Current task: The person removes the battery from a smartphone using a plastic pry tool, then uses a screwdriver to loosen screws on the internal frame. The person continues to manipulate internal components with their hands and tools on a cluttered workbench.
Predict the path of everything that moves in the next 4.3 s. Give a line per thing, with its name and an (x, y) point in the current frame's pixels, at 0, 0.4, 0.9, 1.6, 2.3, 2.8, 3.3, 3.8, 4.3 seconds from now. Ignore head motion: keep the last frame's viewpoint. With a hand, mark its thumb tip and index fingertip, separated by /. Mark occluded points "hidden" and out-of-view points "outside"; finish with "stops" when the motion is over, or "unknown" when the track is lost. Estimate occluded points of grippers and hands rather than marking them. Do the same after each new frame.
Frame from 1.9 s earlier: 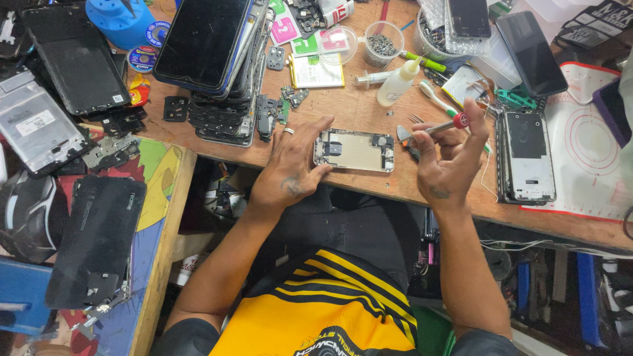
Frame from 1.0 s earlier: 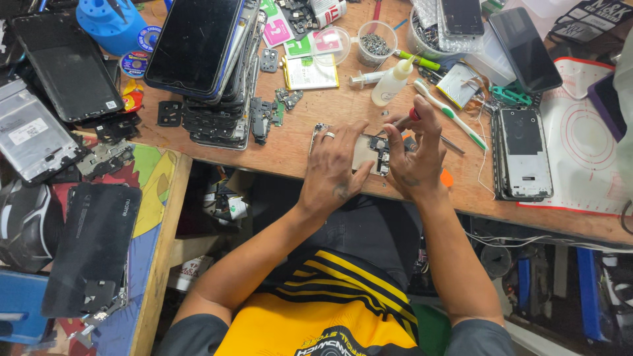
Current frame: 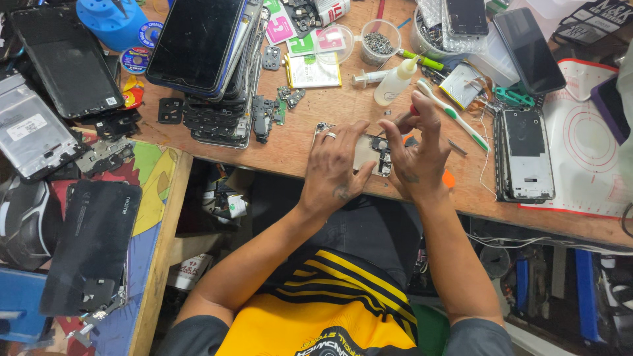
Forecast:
left hand: (373, 164)/(363, 121) (373, 163)/(365, 120) (372, 165)/(365, 123) (372, 164)/(363, 123) (371, 163)/(366, 122) (372, 161)/(370, 127) (377, 150)/(380, 130) (367, 132)/(378, 122) (366, 132)/(374, 125)

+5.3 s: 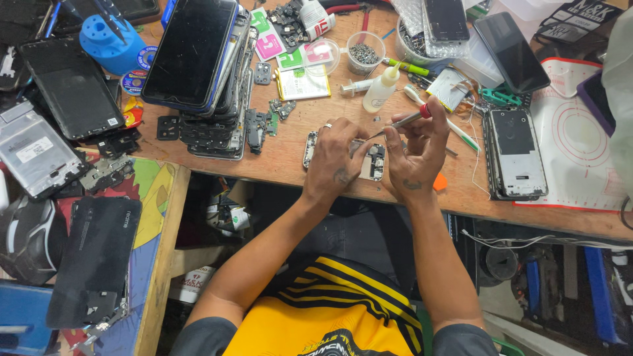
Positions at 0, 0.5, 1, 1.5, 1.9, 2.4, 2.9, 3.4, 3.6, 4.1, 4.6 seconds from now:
precision screwdriver with red cap: (404, 122) (416, 121) (419, 122) (397, 129) (391, 132) (387, 136) stops
left hand: (371, 144)/(366, 138) (362, 80)/(361, 81) (353, 52)/(359, 48) (356, 151)/(367, 141) (354, 148)/(365, 139) (356, 147)/(365, 142) (360, 160)/(367, 149) (367, 159)/(367, 148) stops
right hand: (387, 131)/(434, 100) (400, 128)/(456, 101) (402, 129)/(458, 102) (383, 139)/(419, 109) (380, 141)/(410, 110) (371, 144)/(393, 118) (381, 143)/(402, 117) (374, 152)/(398, 126) (382, 144)/(402, 121) (381, 146)/(398, 121) (376, 148)/(398, 124)

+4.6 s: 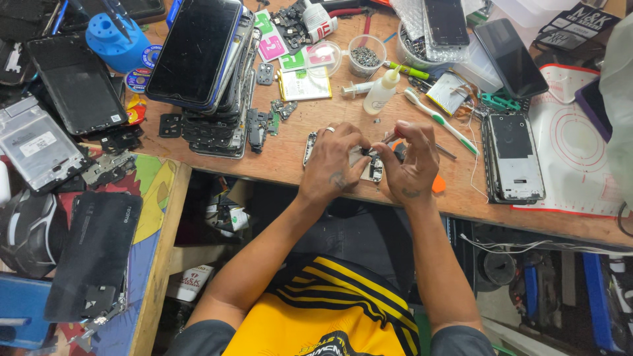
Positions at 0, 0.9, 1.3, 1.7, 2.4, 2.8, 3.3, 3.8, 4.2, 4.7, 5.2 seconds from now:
precision screwdriver with red cap: (390, 138) (399, 133) (402, 131) (416, 129) (420, 127) (414, 130) (406, 128) (405, 127) (399, 130) stops
left hand: (368, 161)/(366, 147) (370, 160)/(366, 147) (372, 155)/(368, 150) (364, 110)/(362, 108) (357, 72)/(360, 70) (372, 157)/(376, 143) (370, 159)/(370, 140) stops
right hand: (376, 147)/(399, 123) (387, 141)/(421, 114) (389, 139)/(428, 112) (405, 134)/(451, 111) (409, 132)/(453, 109) (404, 136)/(441, 112) (396, 134)/(427, 108) (395, 131)/(425, 107) (385, 129)/(411, 110) (386, 136)/(404, 113) (382, 136)/(406, 114)

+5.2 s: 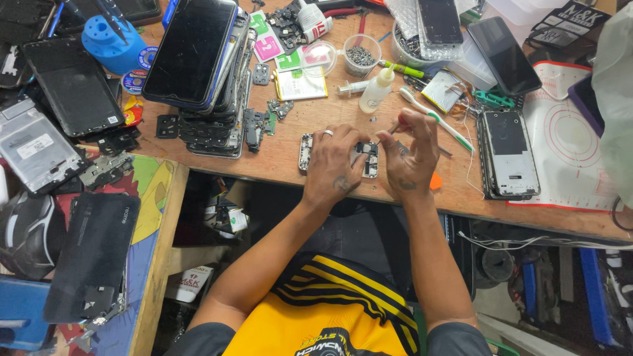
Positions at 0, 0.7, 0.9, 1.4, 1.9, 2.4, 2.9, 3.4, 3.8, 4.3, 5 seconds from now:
precision screwdriver with red cap: (394, 128) (396, 128) (395, 131) (397, 129) (396, 129) (404, 128) (414, 126) (415, 125) (414, 126) (404, 133) (399, 136)
left hand: (367, 157)/(366, 142) (366, 156)/(365, 142) (366, 157)/(366, 141) (366, 154)/(365, 141) (364, 152)/(365, 141) (366, 150)/(366, 139) (363, 125)/(365, 124) (358, 47)/(371, 40) (360, 98)/(370, 90) (361, 143)/(372, 141) (361, 141)/(369, 134)
right hand: (380, 134)/(403, 112) (388, 133)/(410, 110) (389, 128)/(410, 111) (396, 130)/(412, 109) (384, 135)/(410, 112) (401, 131)/(432, 110) (410, 129)/(450, 108) (409, 130)/(446, 110) (410, 130)/(445, 108) (399, 134)/(423, 114) (387, 137)/(408, 123)

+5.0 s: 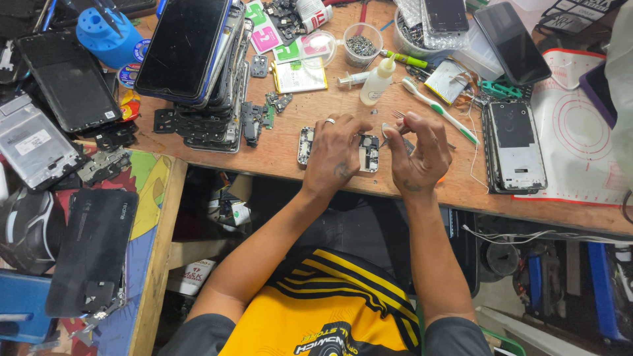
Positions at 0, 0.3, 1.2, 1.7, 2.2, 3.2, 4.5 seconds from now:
precision screwdriver with red cap: (399, 131) (394, 131) (397, 129) (398, 128) (398, 128) (411, 125) (401, 129)
left hand: (360, 136)/(369, 129) (360, 137)/(369, 129) (358, 135)/(368, 131) (358, 136)/(368, 132) (359, 137)/(368, 134) (377, 153)/(373, 143) (352, 140)/(369, 129)
right hand: (387, 132)/(407, 117) (387, 132)/(400, 113) (400, 133)/(413, 110) (392, 135)/(416, 110) (389, 130)/(418, 102) (403, 127)/(445, 103) (391, 136)/(426, 110)

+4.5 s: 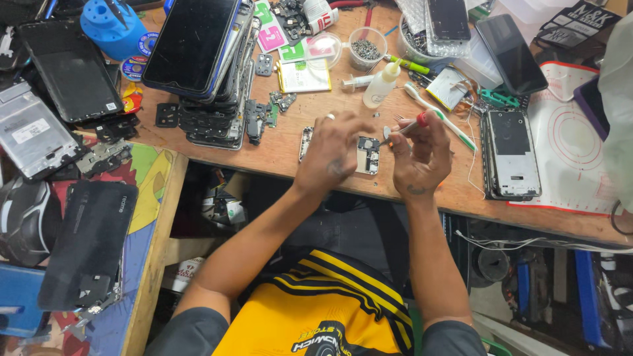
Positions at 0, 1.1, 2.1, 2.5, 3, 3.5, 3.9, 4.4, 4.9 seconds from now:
precision screwdriver with red cap: (405, 131) (389, 141) (393, 136) (393, 136) (393, 138) (396, 135) (401, 134) (400, 135) (408, 135)
left hand: (355, 139)/(373, 129) (351, 152)/(366, 135) (353, 149)/(368, 135) (352, 149)/(366, 135) (351, 152)/(366, 136) (351, 152)/(365, 136) (354, 153)/(367, 142) (354, 151)/(368, 141) (370, 156)/(367, 152)
right hand: (393, 137)/(430, 112) (375, 148)/(397, 130) (390, 143)/(407, 118) (389, 144)/(407, 121) (377, 151)/(408, 125) (383, 144)/(412, 118) (391, 140)/(423, 117) (391, 140)/(421, 117) (402, 140)/(440, 117)

